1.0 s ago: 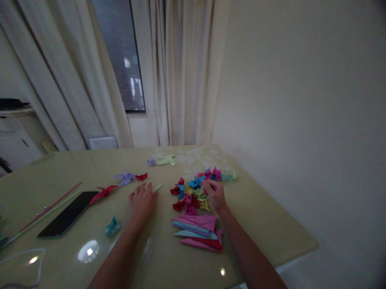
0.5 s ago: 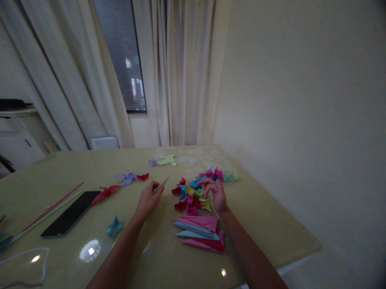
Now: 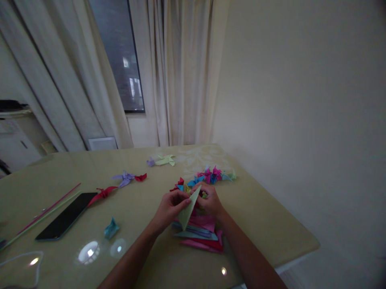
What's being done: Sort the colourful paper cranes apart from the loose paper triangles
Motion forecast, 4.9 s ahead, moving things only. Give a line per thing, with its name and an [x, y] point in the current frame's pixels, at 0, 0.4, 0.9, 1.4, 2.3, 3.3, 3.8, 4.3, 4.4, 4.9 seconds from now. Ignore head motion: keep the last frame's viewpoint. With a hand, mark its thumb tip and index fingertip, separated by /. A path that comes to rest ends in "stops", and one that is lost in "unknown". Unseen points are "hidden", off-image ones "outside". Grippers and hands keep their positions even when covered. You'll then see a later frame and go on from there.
light green paper triangle: [188, 209] [195, 214] [200, 217] [192, 222] [197, 217] [204, 222] [208, 223] [209, 228] [203, 225] [203, 225]
pile of colourful paper cranes: [194, 184] [194, 184] [194, 184] [194, 184] [193, 190] [193, 190] [192, 191] [192, 191] [192, 191] [194, 195]
left hand: [192, 199]/[189, 200] [191, 199]/[188, 200] [193, 206]/[188, 202] [188, 205]/[189, 197] [187, 208]/[186, 200] [211, 237]/[208, 209] [211, 237]/[207, 213] [213, 239]/[209, 217] [205, 221]/[204, 207] [186, 179]/[188, 173]
right hand: [191, 192]/[192, 196] [191, 191]/[198, 199] [189, 197]/[196, 207] unknown

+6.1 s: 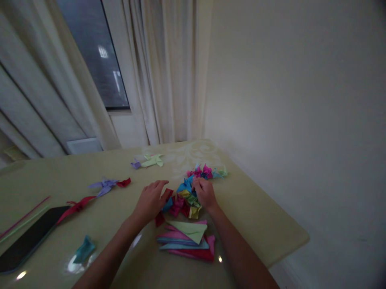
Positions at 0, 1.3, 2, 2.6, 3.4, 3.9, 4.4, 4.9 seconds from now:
teal paper crane: [85, 250] [184, 201] [184, 188] [176, 197] stops
small red paper crane: [124, 183] [124, 183] [124, 183] [124, 183] [161, 174] [174, 167] hidden hidden
lavender paper crane: [109, 184] [109, 184] [109, 184] [111, 183] [132, 180] [147, 178] [158, 173] [193, 164]
lavender paper crane: [104, 190] [104, 190] [104, 190] [124, 191] [149, 193] [146, 188] [147, 180] [147, 174]
left hand: [166, 190]/[168, 184] [181, 204]/[179, 178] [186, 198]/[189, 169] [119, 176]/[109, 176] [161, 174]/[160, 176] [155, 163]/[155, 164] [161, 171]/[159, 173] [150, 177]/[151, 167]
right hand: [194, 177]/[193, 191] [172, 207]/[171, 195] [184, 184]/[185, 186] [186, 182]/[187, 188] [177, 170]/[178, 173] [171, 162]/[170, 164] [159, 171]/[159, 163] [195, 161]/[196, 160]

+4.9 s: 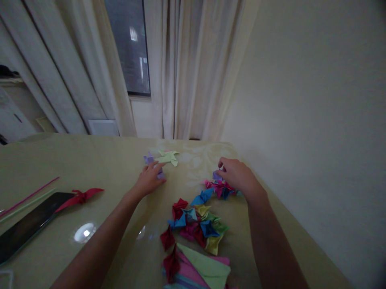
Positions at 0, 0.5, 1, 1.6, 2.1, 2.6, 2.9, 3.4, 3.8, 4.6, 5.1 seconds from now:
light green paper triangle: [207, 267] [207, 267] [207, 267] [207, 267] [207, 267] [207, 267] [207, 267] [207, 267] [207, 267] [198, 252] [190, 279]
lavender paper crane: [217, 176] [220, 182] [223, 190] [223, 190] [223, 190] [223, 190] [223, 190] [223, 190] hidden hidden hidden
lavender paper crane: [160, 173] [188, 176] [220, 170] hidden hidden hidden hidden [225, 184] hidden hidden hidden
small lavender paper crane: [149, 160] [149, 160] [150, 160] [175, 156] [216, 178] [217, 180] stops
light green paper crane: [168, 157] [168, 157] [168, 157] [168, 157] [182, 165] [196, 168] [208, 151] [214, 166] stops
pink paper triangle: hidden hidden hidden hidden [168, 156] [168, 156] [170, 154] [171, 163] [163, 184] [185, 267] outside
stack of paper triangles: [190, 279] [190, 279] [190, 279] [190, 279] [190, 279] [190, 279] [190, 279] [190, 279] [190, 279] [189, 267] outside
pile of colourful paper cranes: [195, 224] [195, 224] [195, 224] [195, 224] [195, 224] [195, 224] [195, 224] [195, 224] [195, 224] [195, 224] [200, 231]
left hand: [163, 177]/[165, 165] [189, 176]/[188, 158] [155, 167]/[149, 154] [172, 161]/[173, 159] [186, 175]/[187, 165] [192, 168]/[194, 167] [176, 165]/[176, 156] [164, 168]/[165, 169] [150, 192]/[154, 193] [174, 250]/[174, 249] [188, 242]/[190, 225]
right hand: [219, 171]/[220, 169] [184, 172]/[183, 169] [220, 166]/[220, 168] [198, 163]/[201, 152] [215, 171]/[218, 170] [196, 170]/[195, 159] [217, 154]/[213, 153] [222, 149]/[222, 146] [183, 225]/[181, 209] [205, 285]/[193, 267] outside

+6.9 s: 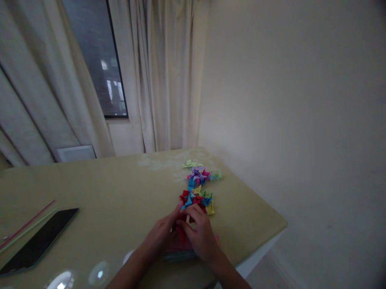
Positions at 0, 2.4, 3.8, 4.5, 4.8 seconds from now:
small lavender paper crane: [195, 173] [195, 173] [195, 173] [166, 184] [145, 191]
pink paper triangle: hidden hidden [194, 234] [194, 221] hidden
stack of paper triangles: [181, 254] [181, 254] [181, 254] [193, 226] [179, 206]
pile of colourful paper cranes: [197, 200] [197, 200] [197, 200] [182, 201] [171, 197]
right hand: [182, 220]/[179, 217] [144, 252]/[153, 249] [168, 184]/[167, 171] [169, 185]/[174, 180] [179, 173]/[184, 166]

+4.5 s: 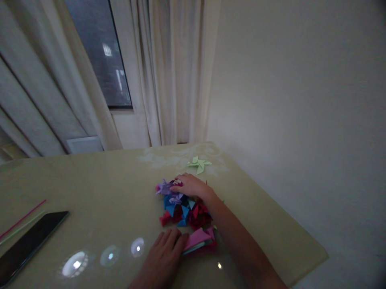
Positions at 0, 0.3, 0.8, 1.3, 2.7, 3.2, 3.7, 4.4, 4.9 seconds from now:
small lavender paper crane: [166, 188] [140, 196] hidden hidden hidden hidden hidden hidden hidden
light green paper crane: [199, 164] [199, 164] [199, 164] [196, 163] [151, 186] [153, 183] [155, 177] hidden hidden
stack of paper triangles: [197, 242] [180, 217] [147, 205] [145, 208] [149, 218] [154, 221] [147, 210] [144, 214] [144, 216]
pile of colourful paper cranes: [184, 209] [172, 204] [182, 208] [192, 205] [186, 203] [165, 199] [148, 193] [157, 185] [158, 195]
left hand: [173, 247]/[187, 237] [167, 229]/[174, 220] [140, 211]/[146, 216] [132, 204]/[132, 207] [150, 208]/[139, 191] [162, 222]/[149, 193] [153, 205]/[143, 186] [153, 185]/[137, 155] [150, 196]/[141, 175]
right hand: [170, 189]/[176, 181] [182, 175]/[188, 166] [157, 204]/[155, 192] [192, 164]/[192, 160] [197, 191]/[199, 178] [178, 221]/[173, 186] [157, 203]/[147, 190] [154, 178]/[158, 159] [164, 212]/[166, 175]

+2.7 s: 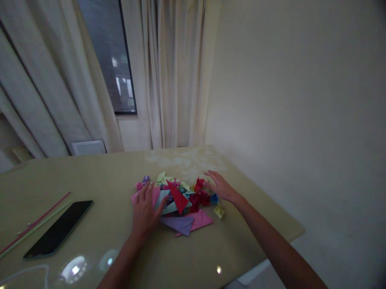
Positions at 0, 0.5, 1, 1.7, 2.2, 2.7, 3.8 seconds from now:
stack of paper triangles: [166, 201] [167, 207] [161, 197] [165, 195] [158, 204] [168, 206] [168, 206]
pile of colourful paper cranes: [192, 195] [172, 193] [158, 187] [168, 179] [166, 190] [167, 173] [174, 194]
left hand: [164, 196]/[154, 183] [173, 209]/[162, 185] [165, 196]/[156, 180] [167, 177]/[152, 153] [162, 189]/[152, 172] [170, 173]/[156, 154] [172, 195]/[172, 171]
right hand: [202, 183]/[203, 174] [186, 209]/[180, 181] [168, 194]/[159, 184] [169, 170]/[170, 156] [173, 203]/[172, 172] [169, 175]/[172, 161] unknown

